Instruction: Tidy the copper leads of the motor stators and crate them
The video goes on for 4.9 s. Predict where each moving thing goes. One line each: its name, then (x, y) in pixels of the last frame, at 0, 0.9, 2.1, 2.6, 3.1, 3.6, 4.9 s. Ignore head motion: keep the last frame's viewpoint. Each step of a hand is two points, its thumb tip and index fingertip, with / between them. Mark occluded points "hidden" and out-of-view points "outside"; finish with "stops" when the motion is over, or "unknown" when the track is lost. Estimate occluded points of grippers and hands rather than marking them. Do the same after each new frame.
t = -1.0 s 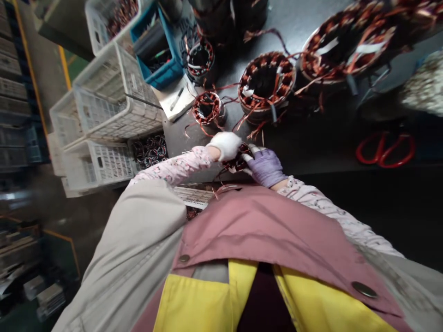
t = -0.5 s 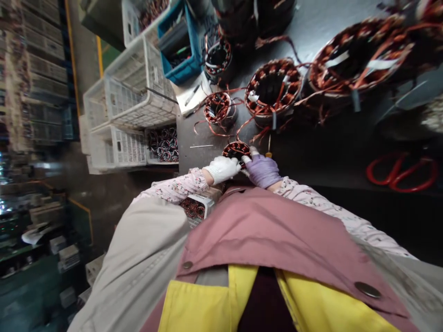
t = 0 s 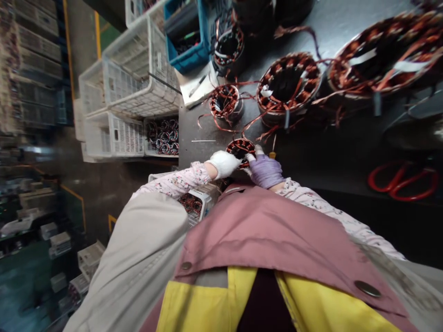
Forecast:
copper-wound motor stator: (240, 153) (224, 147) (244, 156) (245, 155) (242, 152) (241, 153) (200, 112)
right hand: (244, 169)/(245, 156) (233, 150)/(230, 140) (254, 161)/(255, 154) (246, 167)/(245, 156) (244, 165)/(244, 153) (247, 164)/(245, 155) (202, 145)/(208, 133)

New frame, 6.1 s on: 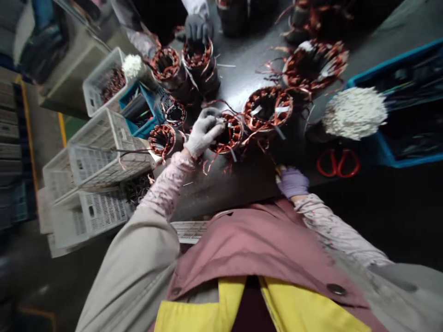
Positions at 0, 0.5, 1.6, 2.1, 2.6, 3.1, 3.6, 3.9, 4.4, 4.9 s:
copper-wound motor stator: (225, 133) (212, 138) (212, 174) (224, 173) (224, 176) (223, 173) (222, 173) (221, 173) (219, 177) (223, 176)
yellow-handled awl: (278, 171) (295, 165) stops
right hand: (274, 173)/(275, 165) (240, 156)/(238, 153) (242, 170)/(240, 171) (267, 169)/(260, 160) (237, 178)/(228, 169) (234, 183)/(225, 171) (235, 188)/(223, 174) (234, 188)/(225, 177) (234, 185)/(227, 177) (202, 163)/(205, 161)

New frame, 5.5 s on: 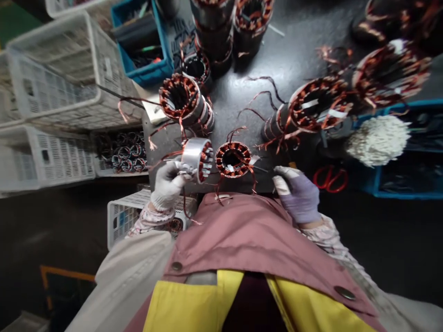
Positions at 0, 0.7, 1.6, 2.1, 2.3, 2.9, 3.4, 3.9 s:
copper-wound motor stator: (233, 160) (233, 160) (232, 158) (234, 158) (235, 160) (218, 156) (197, 153) (197, 149)
left hand: (193, 170)/(191, 171) (208, 159)/(211, 155) (226, 173)/(229, 168) (249, 178)/(240, 182) (241, 178)/(235, 179) (225, 177)/(224, 172) (207, 166)/(209, 165) (215, 164)/(216, 159)
right hand: (276, 175)/(272, 168) (261, 169)/(256, 161) (249, 171)/(242, 159) (247, 171)/(242, 168) (249, 168)/(241, 162) (253, 157)/(245, 148) (243, 161)/(241, 154) (235, 155)/(230, 155)

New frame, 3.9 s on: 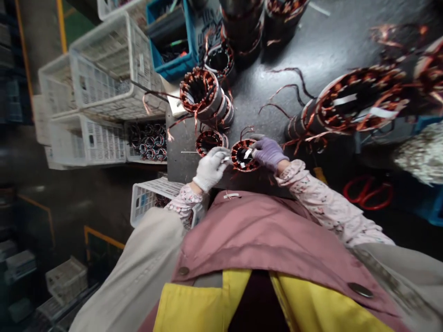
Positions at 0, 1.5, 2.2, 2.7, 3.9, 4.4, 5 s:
copper-wound motor stator: (246, 155) (246, 155) (247, 158) (261, 163) (202, 142) stops
copper-wound motor stator: hidden hidden hidden (243, 152) (247, 155) (250, 164) (249, 164)
left hand: (227, 161)/(230, 156) (246, 166)/(241, 164) (249, 177)/(249, 172) (259, 193)/(259, 188) (254, 166)/(252, 163) (252, 176)/(248, 174) (240, 168)/(238, 170)
right hand: (250, 154)/(245, 154) (247, 168)/(245, 158) (247, 146)/(239, 140) (288, 173)/(279, 153) (267, 175)/(266, 162) (252, 178)/(251, 169) (253, 165)/(253, 155)

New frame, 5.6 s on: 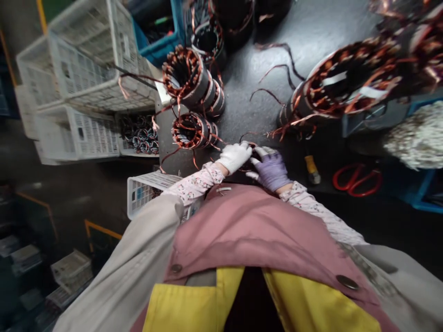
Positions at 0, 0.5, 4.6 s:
copper-wound motor stator: (248, 157) (243, 153) (212, 46)
left hand: (247, 152)/(250, 148) (250, 155)/(246, 161) (176, 137)/(181, 148)
right hand: (248, 171)/(250, 160) (244, 165)/(243, 154) (256, 169)/(252, 157)

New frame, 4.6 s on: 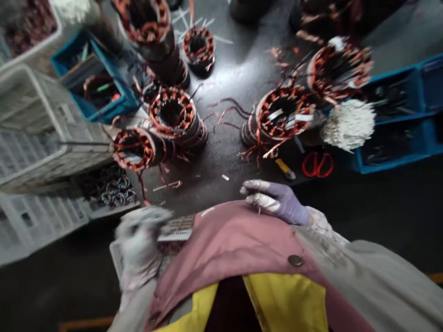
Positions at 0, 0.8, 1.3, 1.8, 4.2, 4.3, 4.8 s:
stack of stators with white labels: (280, 118) (280, 118) (288, 117) hidden (253, 146) (253, 145) (256, 144)
left hand: (167, 199)/(175, 205) (434, 188)/(363, 169) (257, 123)/(269, 121) unknown
right hand: (252, 198)/(242, 184) outside unknown

